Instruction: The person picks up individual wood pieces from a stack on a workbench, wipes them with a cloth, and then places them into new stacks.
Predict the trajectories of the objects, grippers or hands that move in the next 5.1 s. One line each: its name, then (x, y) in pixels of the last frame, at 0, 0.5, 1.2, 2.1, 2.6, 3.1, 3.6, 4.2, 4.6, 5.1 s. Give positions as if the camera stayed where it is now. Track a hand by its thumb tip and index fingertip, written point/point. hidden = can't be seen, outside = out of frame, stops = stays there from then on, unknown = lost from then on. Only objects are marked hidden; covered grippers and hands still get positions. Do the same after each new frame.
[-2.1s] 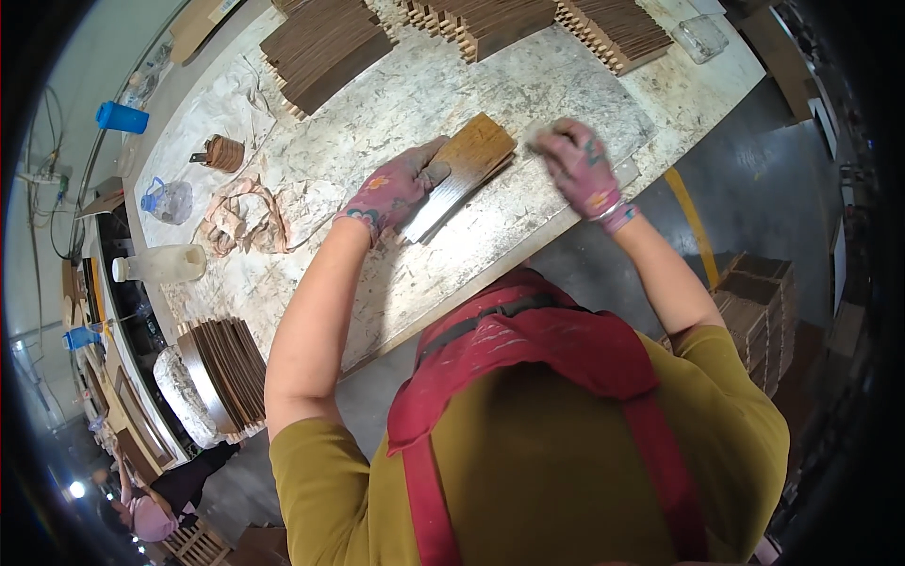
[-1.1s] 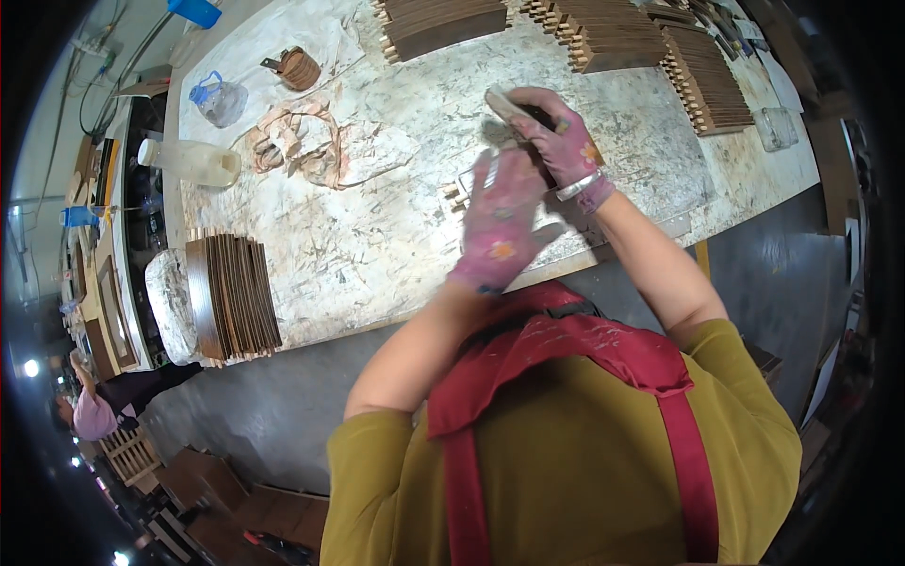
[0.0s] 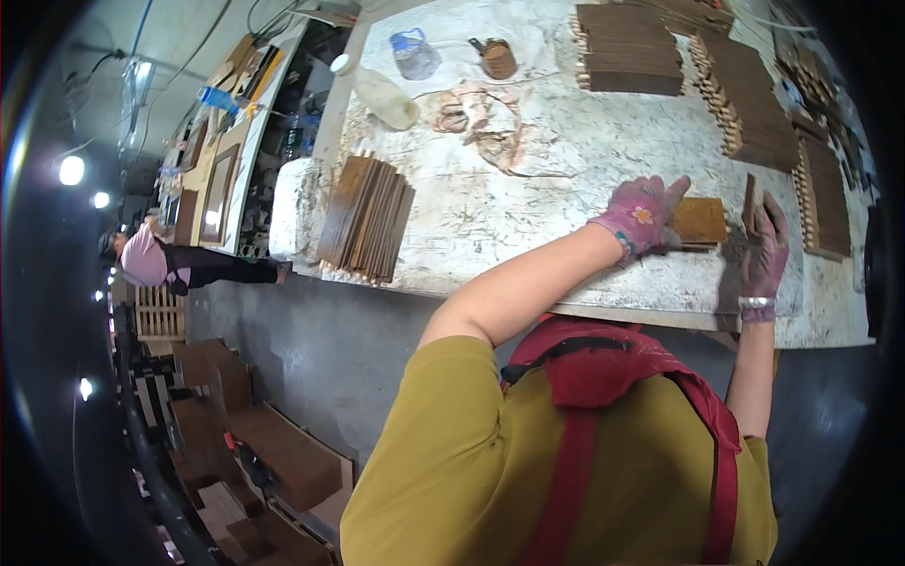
flat sanding block: (751, 202) (780, 212) (746, 201) (713, 227) (688, 197) (638, 198) (744, 194) (620, 194) (685, 170) (745, 190)
brown wooden slat with dowels: (674, 221) (588, 160) (342, 207) stops
left hand: (669, 245)/(683, 187) (617, 194)/(588, 115) (364, 218)/(329, 188) (660, 249)/(670, 197) (668, 289)/(684, 241) (672, 297)/(683, 251) (676, 294)/(690, 242) (674, 297)/(682, 253) (617, 278)/(613, 222) (634, 262)/(644, 202)
right hand: (762, 213)/(760, 196) (793, 229)/(793, 209) (771, 217)/(761, 192) (716, 237)/(721, 227) (690, 198)/(693, 189) (652, 207)/(645, 187) (730, 208)/(728, 195) (628, 206)/(616, 192) (686, 176)/(689, 165) (748, 188)/(749, 181)

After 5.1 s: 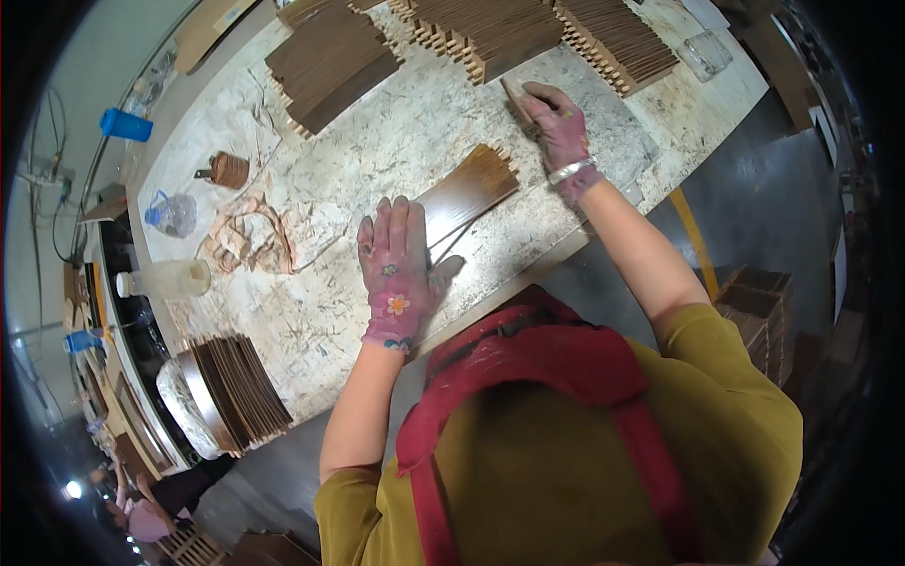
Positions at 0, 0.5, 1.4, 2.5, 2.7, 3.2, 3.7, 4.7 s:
flat sanding block: (518, 102) (565, 130) (521, 180) (437, 206) (415, 279) (402, 151) (384, 175) (386, 175)
brown wooden slat with dowels: (460, 198) (457, 185) (455, 196) (444, 219) (448, 207) (430, 225) (429, 219) (433, 217)
left hand: (452, 259)/(418, 205) (455, 210)/(434, 177) (463, 208)/(441, 162) (522, 240)/(502, 196) (523, 226)/(503, 192) (513, 265)/(481, 211) (395, 255)/(362, 223) (396, 245)/(375, 220)
right hand: (518, 100)/(518, 89) (579, 126)/(571, 114) (525, 187)/(523, 168) (471, 217)/(443, 196) (436, 267)/(411, 272) (402, 165)/(396, 139) (394, 182)/(386, 154) (392, 185)/(388, 158)

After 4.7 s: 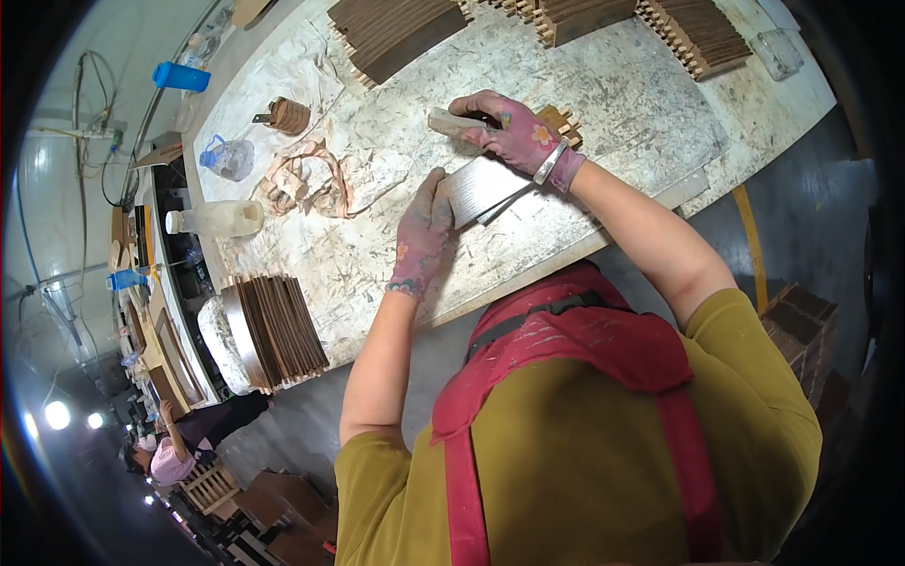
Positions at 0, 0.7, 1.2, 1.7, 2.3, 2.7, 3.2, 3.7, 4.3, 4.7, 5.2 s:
flat sanding block: (452, 126) (549, 59) (597, 60) (572, 84) (594, 134) (569, 115) (528, 153) (451, 155) (543, 106) (522, 102) (596, 97)
brown wooden slat with dowels: (498, 173) (518, 158) (491, 162) (235, 339) stops
brown wooden slat with dowels: (502, 207) (502, 207) (502, 207) (502, 207) (502, 207) (524, 154) (510, 167) (508, 167) (505, 164) (526, 150) (533, 147)
left hand: (456, 198)/(438, 171) (502, 194)/(470, 140) (496, 177)/(475, 146) (249, 354)/(229, 346) (436, 226)/(385, 181) (531, 186)/(522, 140) (584, 207)/(569, 161) (591, 216)/(567, 159) (544, 244)/(525, 192) (536, 211)/(508, 156) (518, 193)/(502, 131)
right hand: (458, 135)/(455, 110) (538, 57)/(542, 51) (614, 61)/(602, 46) (592, 79)/(578, 62) (614, 120)/(606, 114) (570, 115)/(574, 100) (547, 175)/(529, 151) (468, 153)/(441, 147) (541, 122)/(541, 115) (531, 102)/(533, 86) (604, 99)/(598, 87)

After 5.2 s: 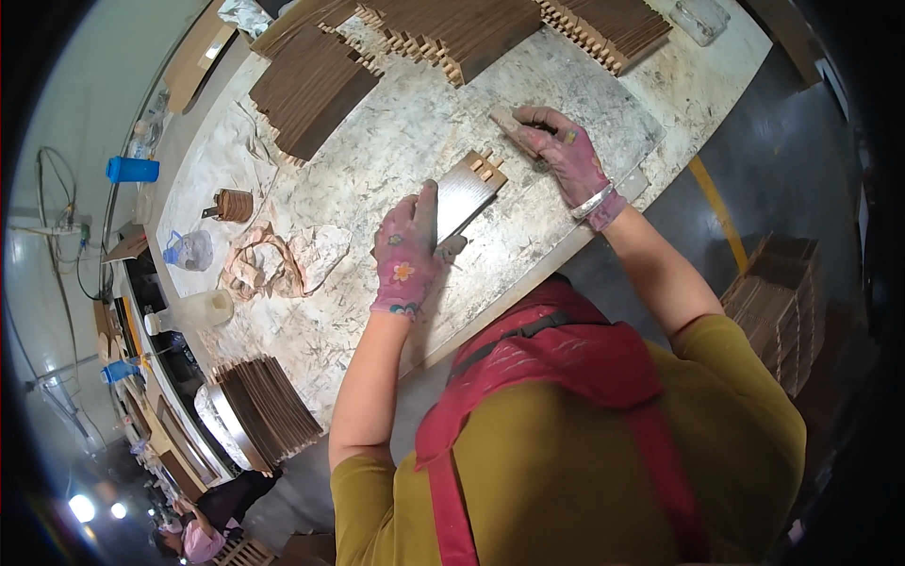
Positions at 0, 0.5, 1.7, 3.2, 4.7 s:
flat sanding block: (512, 129) (522, 168) (526, 198) (390, 173) (526, 129)
brown wooden slat with dowels: (452, 202) (450, 205) (452, 206) (434, 222) (221, 416)
left hand: (457, 241)/(429, 184) (457, 239)/(430, 186) (452, 200)/(438, 171) (515, 243)/(477, 196) (251, 427)/(217, 418)
right hand: (519, 130)/(514, 116) (523, 165)/(520, 158) (524, 216)/(518, 190) (388, 176)/(384, 154) (529, 127)/(522, 111)

